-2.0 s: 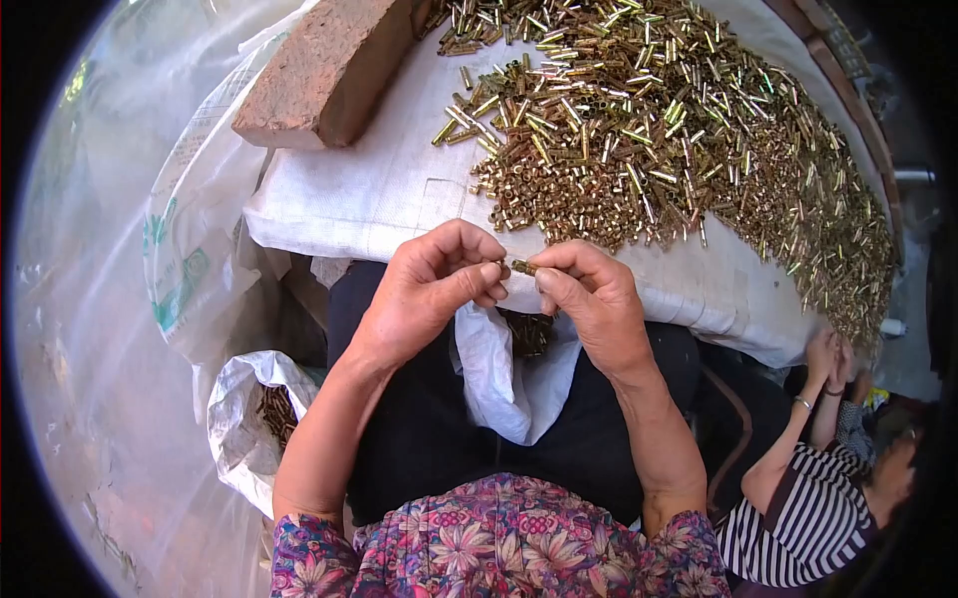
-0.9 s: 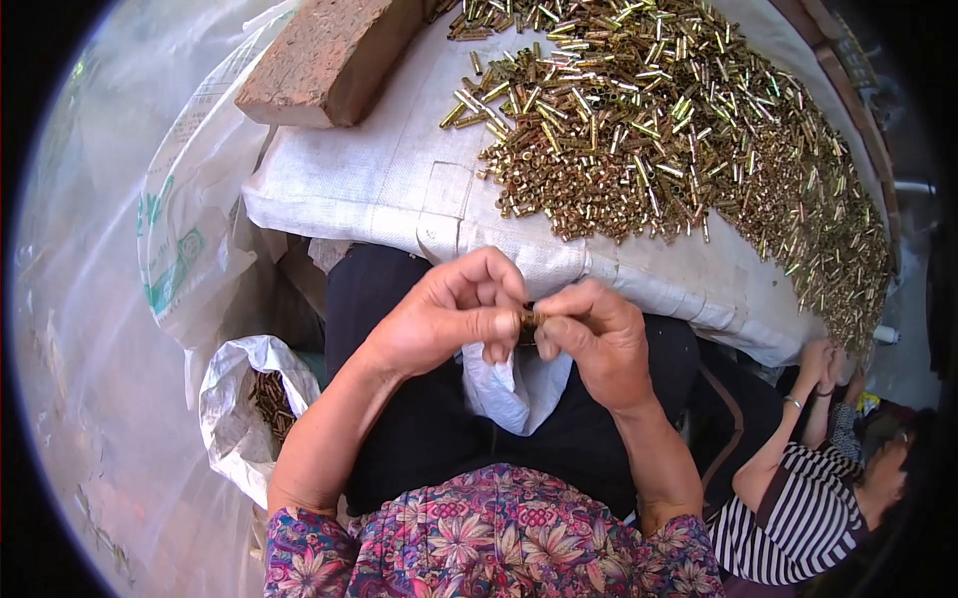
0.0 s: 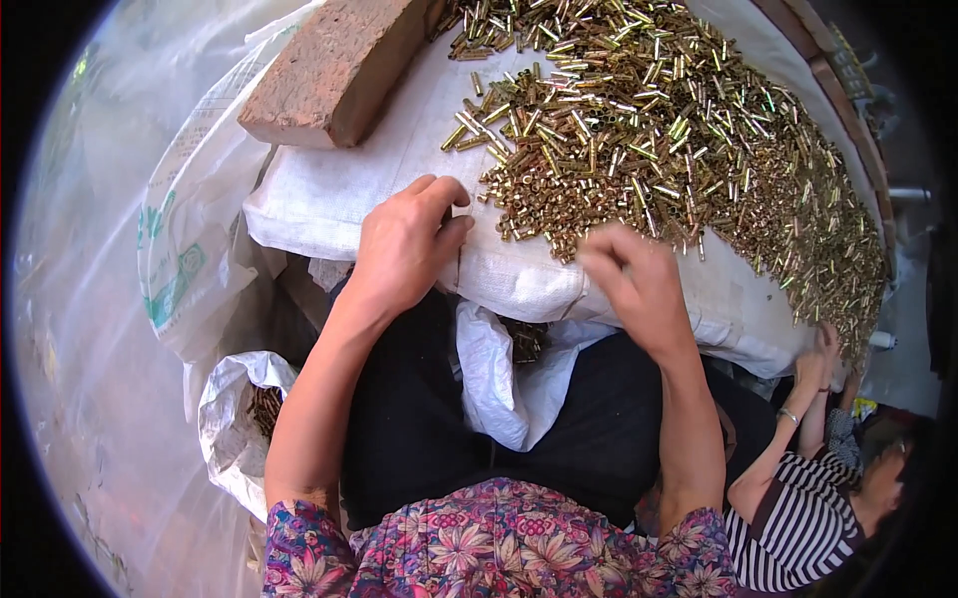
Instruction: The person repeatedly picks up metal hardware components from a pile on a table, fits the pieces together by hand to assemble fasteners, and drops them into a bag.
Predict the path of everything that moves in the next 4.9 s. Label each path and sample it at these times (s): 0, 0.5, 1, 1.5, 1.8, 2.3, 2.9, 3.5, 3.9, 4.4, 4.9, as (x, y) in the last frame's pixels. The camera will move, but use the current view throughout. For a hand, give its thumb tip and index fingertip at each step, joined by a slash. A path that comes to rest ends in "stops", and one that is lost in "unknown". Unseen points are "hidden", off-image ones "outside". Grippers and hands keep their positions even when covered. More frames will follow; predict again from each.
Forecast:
brass anchor sleeve: hidden hidden (555, 252) (530, 294) (534, 307) (561, 371) hidden hidden hidden hidden hidden
brass anchor sleeve: hidden hidden hidden hidden hidden hidden hidden hidden hidden (533, 261) (532, 283)
small cone nut: hidden hidden hidden hidden hidden hidden hidden hidden hidden (511, 256) (517, 280)
left hand: (464, 224)/(457, 203) (485, 202)/(474, 189) (492, 250)/(493, 252) (509, 289)/(512, 288) (517, 307)/(516, 308) (548, 382)/(542, 368) (474, 254)/(465, 245) (488, 181)/(484, 169) (465, 192)/(462, 185) (500, 259)/(503, 247) (512, 274)/(511, 274)
right hand: (585, 259)/(590, 254) (555, 163)/(560, 149) (567, 257)/(557, 247) (546, 295)/(544, 288) (550, 305)/(546, 298) (572, 352)/(566, 350) (581, 364)/(581, 359) (537, 152)/(526, 147) (548, 171)/(547, 158) (545, 271)/(541, 257) (545, 296)/(545, 279)

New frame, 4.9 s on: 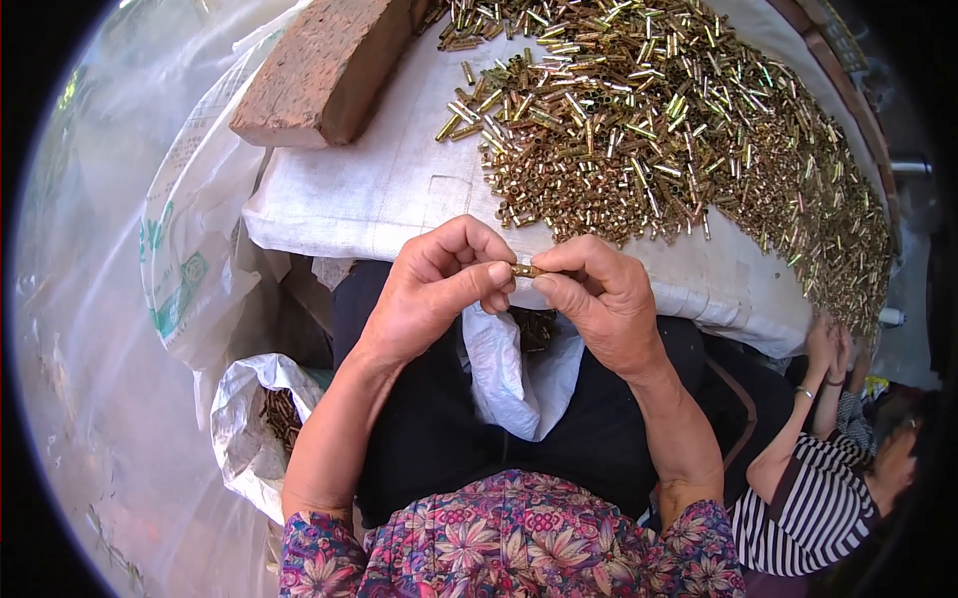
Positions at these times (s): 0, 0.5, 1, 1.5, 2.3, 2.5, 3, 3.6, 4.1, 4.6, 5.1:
brass anchor sleeve: (527, 271) (537, 335) hidden hidden hidden hidden hidden hidden hidden hidden hidden
brass anchor sleeve: hidden hidden hidden (480, 127) (512, 196) (518, 217) (521, 231) (532, 268) (527, 281) (530, 306) (534, 331)
small cone nut: hidden hidden hidden hidden (483, 208) (492, 219) (499, 229) (511, 264) (506, 277) hidden hidden
left hand: (505, 264)/(505, 263) (529, 340)/(532, 326) (464, 151)/(468, 140) (460, 172)/(459, 156) (472, 211)/(479, 201) (477, 218)/(484, 209) (490, 228)/(493, 226) (503, 264)/(504, 266) (494, 273)/(498, 273) (508, 304)/(506, 297) (503, 321)/(509, 312)
right hand: (541, 283)/(541, 266) (552, 339)/(553, 336) (572, 229)/(573, 227) (496, 129)/(496, 121) (541, 188)/(537, 184) (548, 212)/(545, 208) (552, 232)/(549, 228) (564, 268)/(562, 266) (560, 280)/(559, 280) (557, 294)/(558, 293) (564, 321)/(562, 321)

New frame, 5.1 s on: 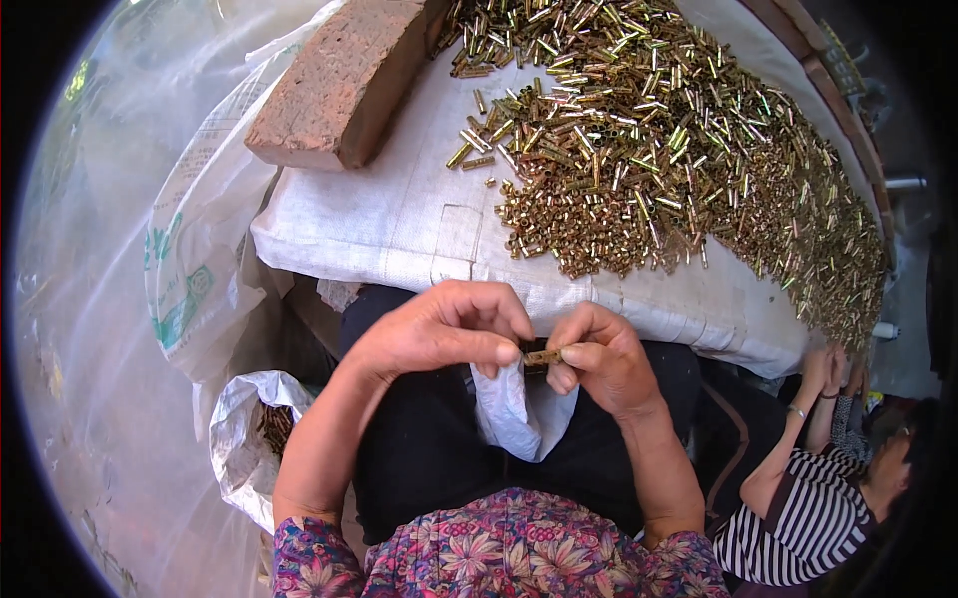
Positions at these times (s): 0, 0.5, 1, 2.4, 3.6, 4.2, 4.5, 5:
left hand: (515, 349)/(519, 339) (488, 187)/(482, 172) (451, 199)/(451, 190) (495, 262)/(496, 258) (482, 208)/(488, 197) (477, 219)/(481, 203) (462, 211)/(461, 198) (469, 218)/(475, 214)
right hand: (570, 348)/(568, 348) (548, 179)/(551, 179) (511, 150)/(503, 139) (548, 258)/(548, 254) (555, 232)/(556, 241) (490, 146)/(482, 136) (490, 163)/(491, 152) (526, 184)/(527, 187)

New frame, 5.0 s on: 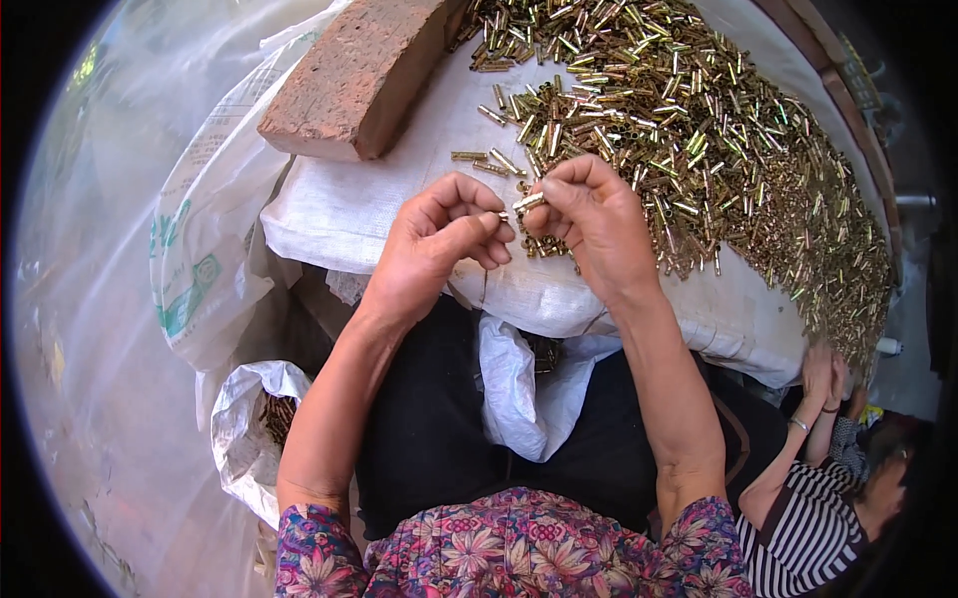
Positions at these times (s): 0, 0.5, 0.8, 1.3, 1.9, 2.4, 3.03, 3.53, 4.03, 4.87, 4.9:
brass anchor sleeve: (530, 202) (538, 237) (534, 244) (561, 321) hidden hidden hidden hidden hidden hidden hidden
small cone nut: (503, 217) (518, 239) (518, 245) hidden hidden hidden hidden hidden hidden hidden hidden
brass anchor sleeve: (491, 169) (491, 169) (491, 169) (491, 169) (491, 169) (514, 201) (548, 253) (554, 268) (574, 322) (583, 357) (590, 359)
small cone nut: hidden hidden hidden hidden hidden (484, 209) (524, 244) (532, 256) (554, 318) hidden hidden
left hand: (489, 213)/(495, 209) (505, 233)/(509, 232) (504, 238)/(505, 241) (539, 310)/(535, 302) (521, 228)/(516, 216) (485, 218)/(485, 217) (517, 245)/(522, 240) (523, 258)/(532, 252) (547, 317)/(546, 314) (542, 314)/(532, 308) (535, 299)/(523, 293)
right hand: (548, 180)/(549, 184) (567, 230)/(567, 223) (563, 238)/(562, 233) (596, 293)/(591, 291) (522, 158)/(520, 151) (525, 166)/(531, 154) (575, 249)/(572, 250) (578, 272)/(579, 270) (588, 318)/(595, 318) (603, 357)/(605, 356) (609, 358)/(610, 356)

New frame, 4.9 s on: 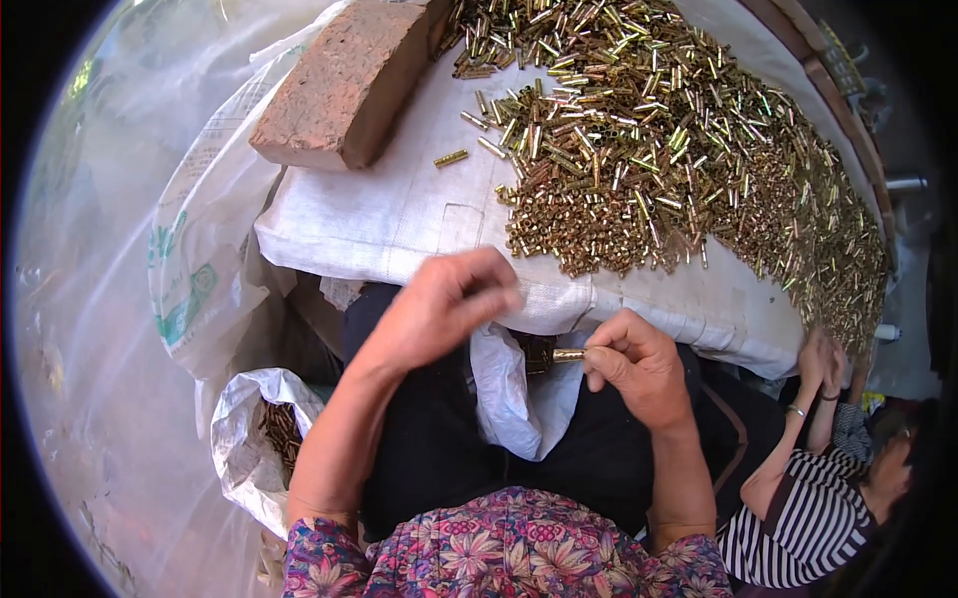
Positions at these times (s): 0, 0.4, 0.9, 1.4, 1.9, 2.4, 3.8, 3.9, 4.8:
brass anchor sleeve: hidden hidden hidden (537, 224) (549, 268) (538, 291) hidden hidden hidden
small cone nut: hidden hidden hidden (501, 242) (524, 269) (522, 290) hidden hidden hidden
left hand: (514, 299)/(502, 293) (496, 205)/(484, 194) (483, 206)/(473, 200) (493, 239)/(497, 232) (512, 265)/(516, 262) (509, 278)/(508, 281) (494, 192)/(494, 180) (492, 191)/(489, 179) (476, 252)/(493, 238)
right hand: (590, 352)/(592, 352) (578, 221)/(579, 225) (481, 139)/(479, 133) (559, 214)/(557, 213) (577, 265)/(572, 259) (566, 287)/(558, 285) (515, 154)/(524, 150) (509, 153)/(518, 149) (528, 260)/(525, 252)

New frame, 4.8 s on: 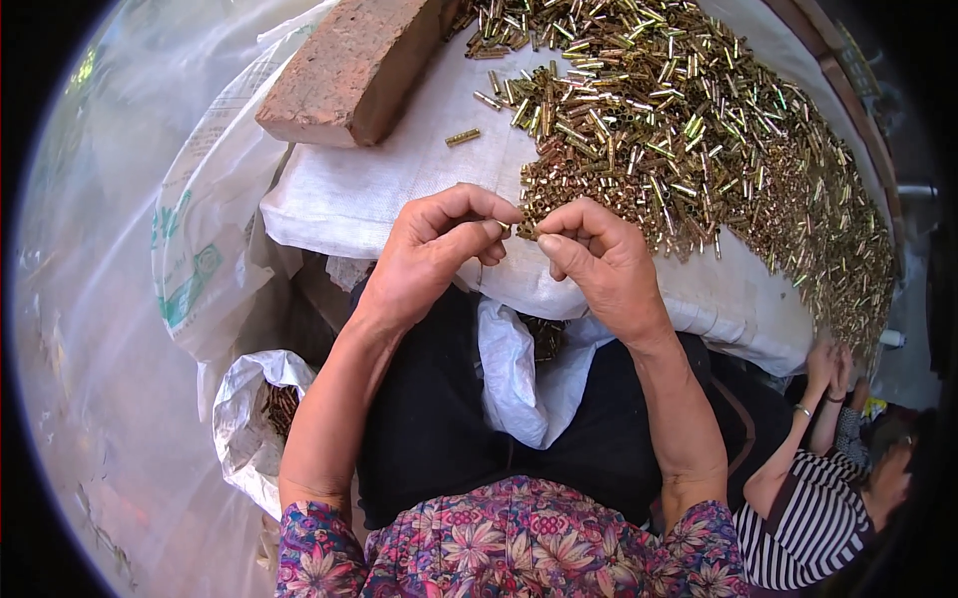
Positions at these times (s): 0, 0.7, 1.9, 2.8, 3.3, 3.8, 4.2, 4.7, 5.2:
brass anchor sleeve: hidden hidden hidden (597, 197) (584, 272) (568, 297) (565, 302) (576, 357) (589, 387)
left hand: (493, 231)/(512, 217) (508, 243)/(522, 233) (494, 204)/(499, 191) (510, 182)/(500, 172) (498, 216)/(504, 203) (555, 295)/(552, 290) (552, 304)/(551, 299) (571, 370)/(563, 360) (510, 276)/(504, 260)
right hand: (546, 241)/(543, 234) (562, 241)/(554, 239) (590, 272)/(591, 262) (597, 206)/(593, 203) (602, 278)/(590, 269) (589, 300)/(581, 293) (587, 308)/(576, 300) (598, 351)/(588, 350) (613, 365)/(608, 358)

